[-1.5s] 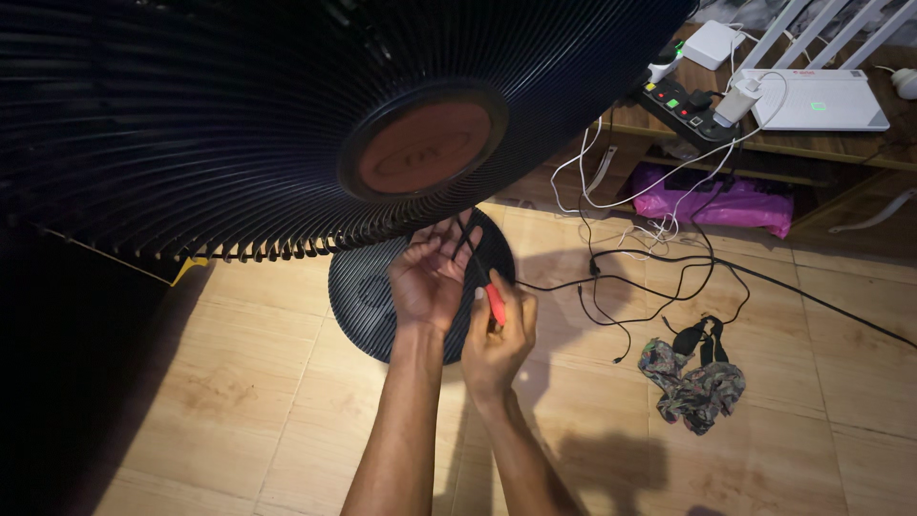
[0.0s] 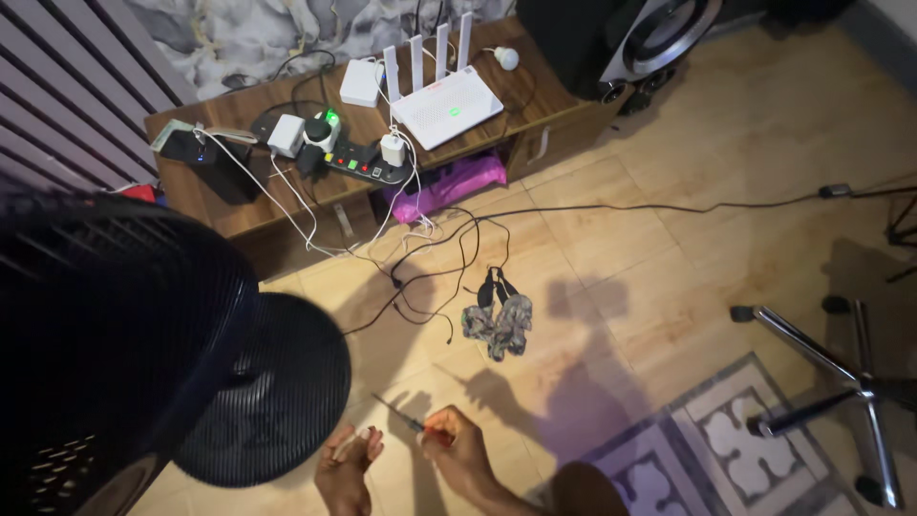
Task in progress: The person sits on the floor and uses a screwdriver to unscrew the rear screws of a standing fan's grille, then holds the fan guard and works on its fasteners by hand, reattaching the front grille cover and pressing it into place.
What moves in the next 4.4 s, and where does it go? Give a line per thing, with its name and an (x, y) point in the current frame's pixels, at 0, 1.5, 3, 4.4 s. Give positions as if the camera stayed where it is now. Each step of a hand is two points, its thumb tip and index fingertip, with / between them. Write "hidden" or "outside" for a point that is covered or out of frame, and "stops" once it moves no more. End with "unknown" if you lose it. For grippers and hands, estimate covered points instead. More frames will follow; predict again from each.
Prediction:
red-handled screwdriver: (414, 424) outside outside outside
left hand: (363, 434)/(353, 425) outside outside outside

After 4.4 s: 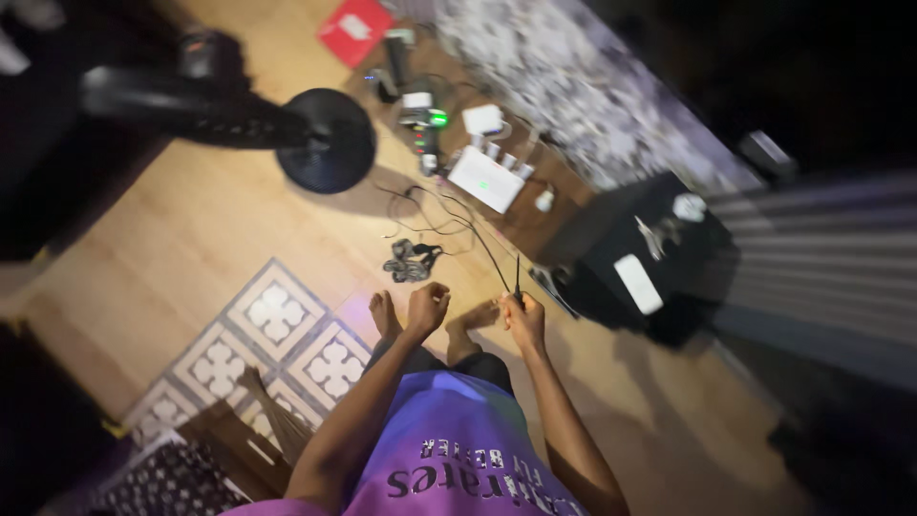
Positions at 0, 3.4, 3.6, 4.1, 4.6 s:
red-handled screwdriver: (517, 288) hidden outside (56, 157) (64, 96)
left hand: (455, 284)/(452, 279) outside outside (64, 146)/(84, 162) (71, 98)/(72, 97)
right hand: (500, 285)/(503, 300) outside outside (42, 181)/(54, 159) (136, 140)/(126, 99)

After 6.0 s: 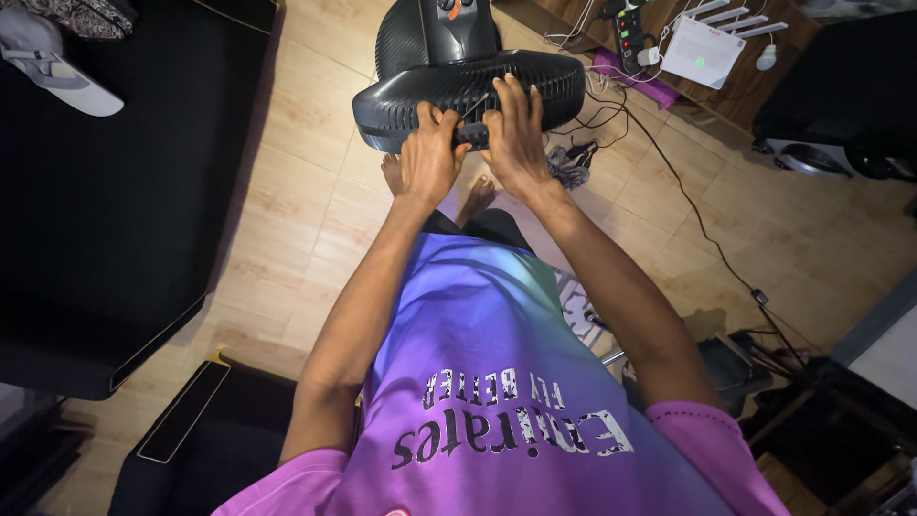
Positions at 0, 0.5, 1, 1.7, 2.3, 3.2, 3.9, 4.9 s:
red-handled screwdriver: (463, 118) (462, 111) (446, 91) (451, 107) (498, 119) (501, 115) (526, 153) (720, 148)
left hand: (466, 148)/(455, 124) (463, 144)/(455, 123) (462, 117)/(445, 98) (465, 120)/(449, 108) (501, 142)/(499, 117) (501, 133)/(502, 111) (565, 143)/(563, 149) (648, 230)/(641, 218)
right hand: (481, 147)/(488, 115) (481, 149)/(487, 116) (485, 146)/(481, 115) (503, 149)/(516, 112) (527, 134)/(549, 91) (536, 130)/(552, 89) (548, 189)/(557, 162) (748, 129)/(742, 144)

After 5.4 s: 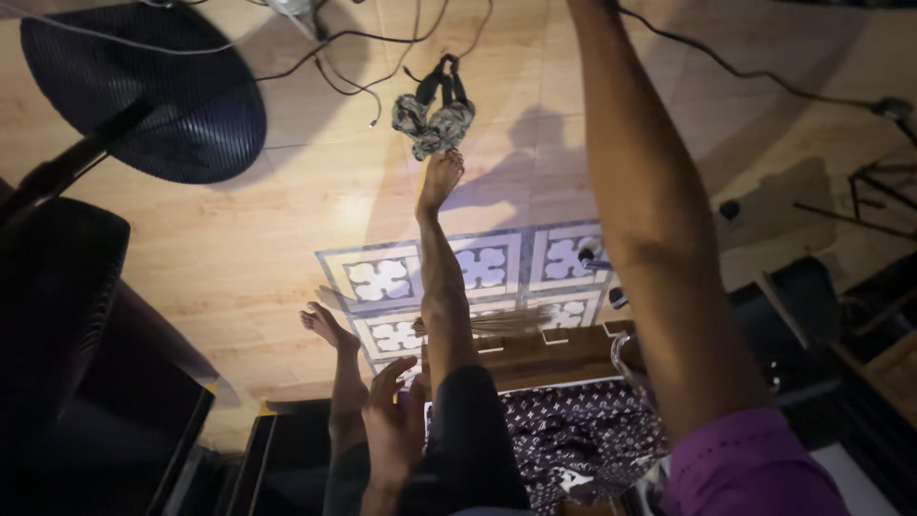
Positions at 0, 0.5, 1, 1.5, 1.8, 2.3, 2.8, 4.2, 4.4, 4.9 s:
black standing fan: (57, 287) (57, 287) (57, 287) (57, 287) (57, 287) (77, 282) (91, 269) (99, 245) stops
left hand: (419, 380)/(411, 360) (405, 410)/(398, 391) outside/(212, 510) outside outside outside outside outside outside outside

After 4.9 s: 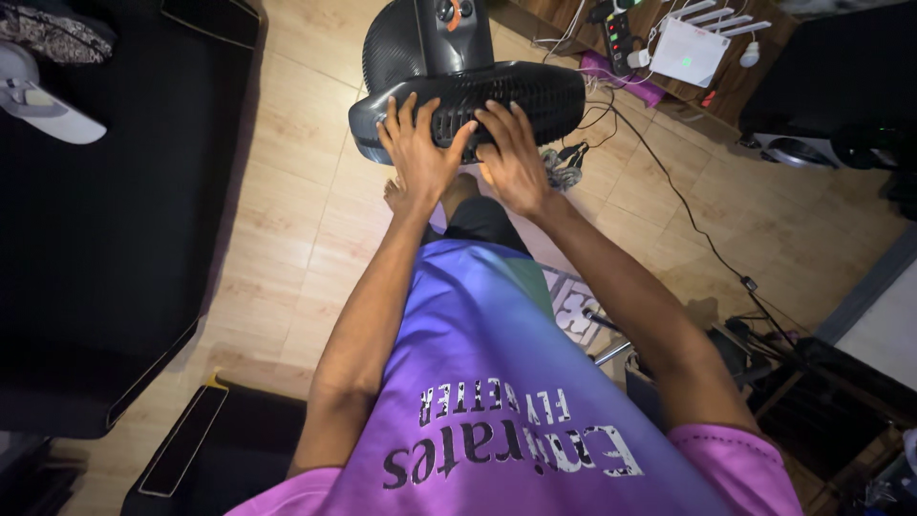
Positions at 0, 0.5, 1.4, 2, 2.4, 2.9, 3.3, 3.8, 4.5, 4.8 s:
left hand: (477, 118)/(437, 91) (463, 149)/(453, 141) (448, 245)/(442, 221) (491, 214)/(500, 217) (501, 183)/(509, 191) (507, 134)/(444, 138) (502, 131)/(435, 153) (508, 128)/(439, 151) (489, 129)/(445, 148) (485, 130)/(450, 150)
right hand: (479, 158)/(483, 149) (478, 189)/(476, 160) (433, 229)/(417, 206) (488, 228)/(487, 205) (522, 213)/(535, 177) (533, 155)/(546, 115) (519, 151)/(524, 119) (520, 144)/(526, 116) (520, 140)/(518, 121) (519, 142)/(520, 123)

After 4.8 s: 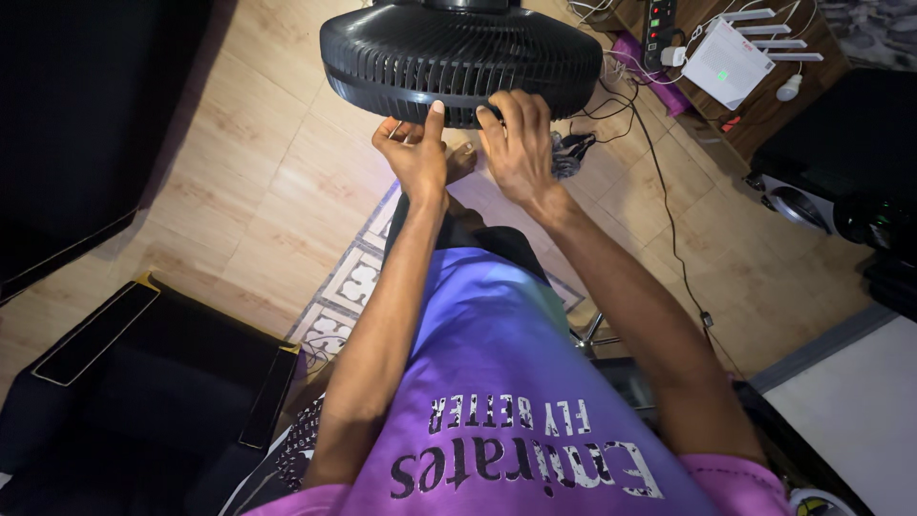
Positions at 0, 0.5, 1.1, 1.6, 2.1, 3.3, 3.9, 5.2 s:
black standing fan: (460, 62) (451, 62) (443, 60) (442, 59) (443, 57) (447, 53) stops
left hand: (439, 100)/(399, 113) (468, 107)/(388, 84) (478, 78)/(423, 20) (478, 67)/(428, 25) (478, 65)/(429, 26) (480, 58)/(434, 17) (483, 53)/(436, 11) (483, 45)/(428, 4)
right hand: (478, 127)/(478, 105) (486, 127)/(493, 102) (493, 117)/(499, 94) (492, 121)/(490, 97) (493, 118)/(492, 92) (488, 116)/(491, 84) (485, 118)/(488, 83) (476, 120)/(482, 81)

